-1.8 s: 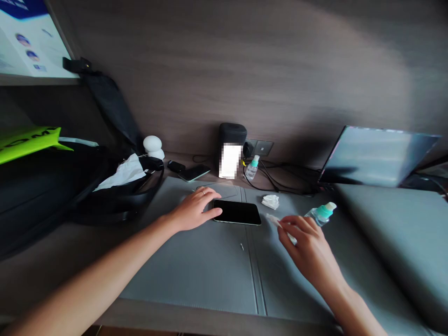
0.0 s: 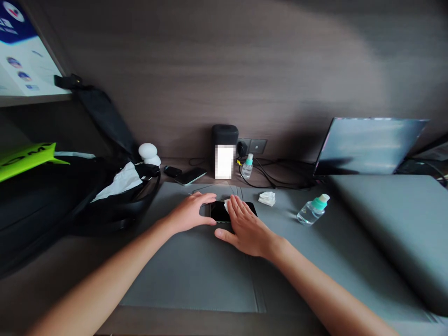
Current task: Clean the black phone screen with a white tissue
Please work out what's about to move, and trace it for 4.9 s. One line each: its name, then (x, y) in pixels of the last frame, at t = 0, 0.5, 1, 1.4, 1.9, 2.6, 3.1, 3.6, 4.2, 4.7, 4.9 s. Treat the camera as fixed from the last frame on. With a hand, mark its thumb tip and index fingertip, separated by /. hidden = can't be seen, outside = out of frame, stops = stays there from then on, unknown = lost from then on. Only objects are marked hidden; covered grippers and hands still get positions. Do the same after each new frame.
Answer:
white wiping tissue: (228, 205) (210, 213) (235, 220) (245, 211) (226, 207) (221, 223) (236, 207) (209, 212) (239, 215) (213, 211) (209, 213)
left hand: (214, 223)/(218, 199) (213, 222)/(218, 195) (214, 222)/(217, 200) (214, 222)/(216, 200) (218, 222)/(219, 196) (217, 215)/(219, 199) (217, 221)/(217, 198) (220, 216)/(218, 195) (218, 222)/(221, 198) (218, 223)/(219, 189) (218, 223)/(219, 191)
right hand: (216, 235)/(226, 202) (207, 254)/(208, 210) (241, 262)/(232, 217) (246, 244)/(242, 208) (221, 246)/(223, 203) (219, 268)/(218, 216) (235, 238)/(234, 203) (202, 262)/(207, 211) (242, 251)/(237, 211) (210, 252)/(212, 206) (207, 259)/(208, 211)

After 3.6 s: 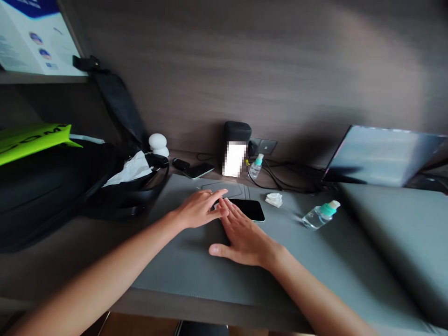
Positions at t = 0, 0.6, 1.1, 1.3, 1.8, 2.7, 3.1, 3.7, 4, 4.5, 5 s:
white wiping tissue: (219, 207) (248, 213) (223, 207) (219, 209) (252, 211) (222, 213) (249, 216) (257, 212) (273, 228) (288, 241) (288, 241)
left hand: (230, 212)/(228, 191) (226, 218)/(231, 195) (225, 219)/(229, 186) (225, 219)/(228, 188) (225, 219)/(228, 193) (224, 219)/(231, 186) (224, 221)/(227, 190) (224, 221)/(227, 192) (226, 219)/(227, 193) (210, 200)/(212, 179) (209, 198)/(215, 179)
right hand: (211, 255)/(216, 206) (248, 248)/(246, 209) (218, 246)/(221, 202) (216, 252)/(217, 207) (254, 240)/(250, 207) (221, 261)/(219, 211) (253, 256)/(246, 213) (256, 239)/(254, 208) (277, 262)/(272, 225) (251, 202)/(249, 189) (259, 199)/(254, 191)

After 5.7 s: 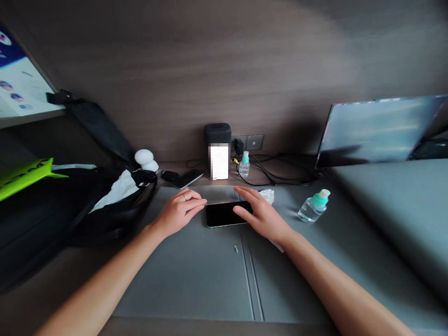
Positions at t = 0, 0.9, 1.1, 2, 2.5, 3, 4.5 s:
clear screen protector: (221, 198) (224, 211) (226, 212) (225, 214) (229, 213) (228, 213) (219, 218)
left hand: (203, 205)/(209, 202) (209, 218)/(217, 201) (209, 228)/(211, 195) (210, 225)/(214, 211) (210, 226)/(215, 210) (209, 226)/(214, 210) (211, 225)/(215, 214)
right hand: (236, 209)/(233, 187) (240, 223)/(231, 204) (244, 221)/(235, 203) (241, 224)/(232, 208) (248, 207)/(238, 197) (248, 208)/(241, 202) (212, 211)/(212, 217)

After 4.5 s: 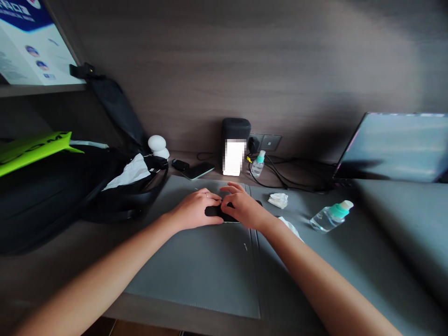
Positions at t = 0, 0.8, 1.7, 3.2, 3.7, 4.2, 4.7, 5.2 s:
white wiping tissue: (290, 229) (290, 229) (235, 209) (238, 210) (244, 211) (244, 211) (238, 210) (237, 209)
clear screen protector: (230, 215) (241, 213) hidden hidden hidden hidden hidden hidden
right hand: (222, 206)/(222, 212) (269, 216)/(266, 214) (237, 217)/(231, 211) (247, 230)/(232, 221) unknown

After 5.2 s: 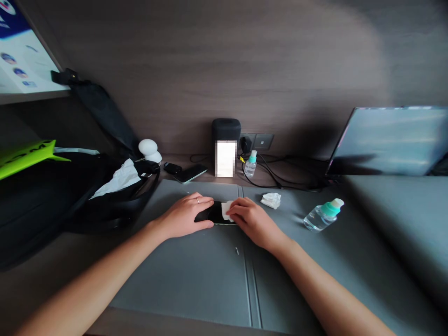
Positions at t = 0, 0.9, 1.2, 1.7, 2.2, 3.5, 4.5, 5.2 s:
white wiping tissue: (228, 211) (221, 213) (220, 214) (228, 215) (232, 212) (228, 212) (230, 210) (239, 208)
right hand: (228, 213)/(223, 218) (225, 217)/(217, 221) (225, 216)/(220, 220) (229, 213)/(224, 217) (230, 208)/(228, 213) (231, 208)/(229, 214) (233, 209)/(231, 214) (243, 208)/(239, 211)

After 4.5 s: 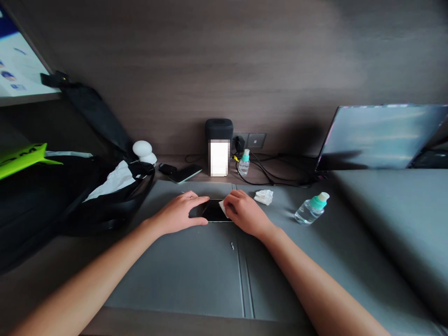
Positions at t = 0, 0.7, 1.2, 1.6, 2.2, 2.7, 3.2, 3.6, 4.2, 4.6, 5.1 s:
white wiping tissue: (224, 207) (233, 205) (233, 207) (236, 208) (235, 208) (236, 206) (237, 210) (233, 211) (231, 208) (228, 213) (226, 208)
right hand: (227, 206)/(225, 210) (236, 204)/(233, 208) (237, 206)/(236, 210) (240, 208)/(240, 211) (239, 208)/(240, 212) (241, 206)/(240, 210) (240, 207)/(240, 212) (236, 208)/(236, 213) (234, 207)/(233, 212) (232, 209)/(231, 214) (230, 207)/(228, 213)

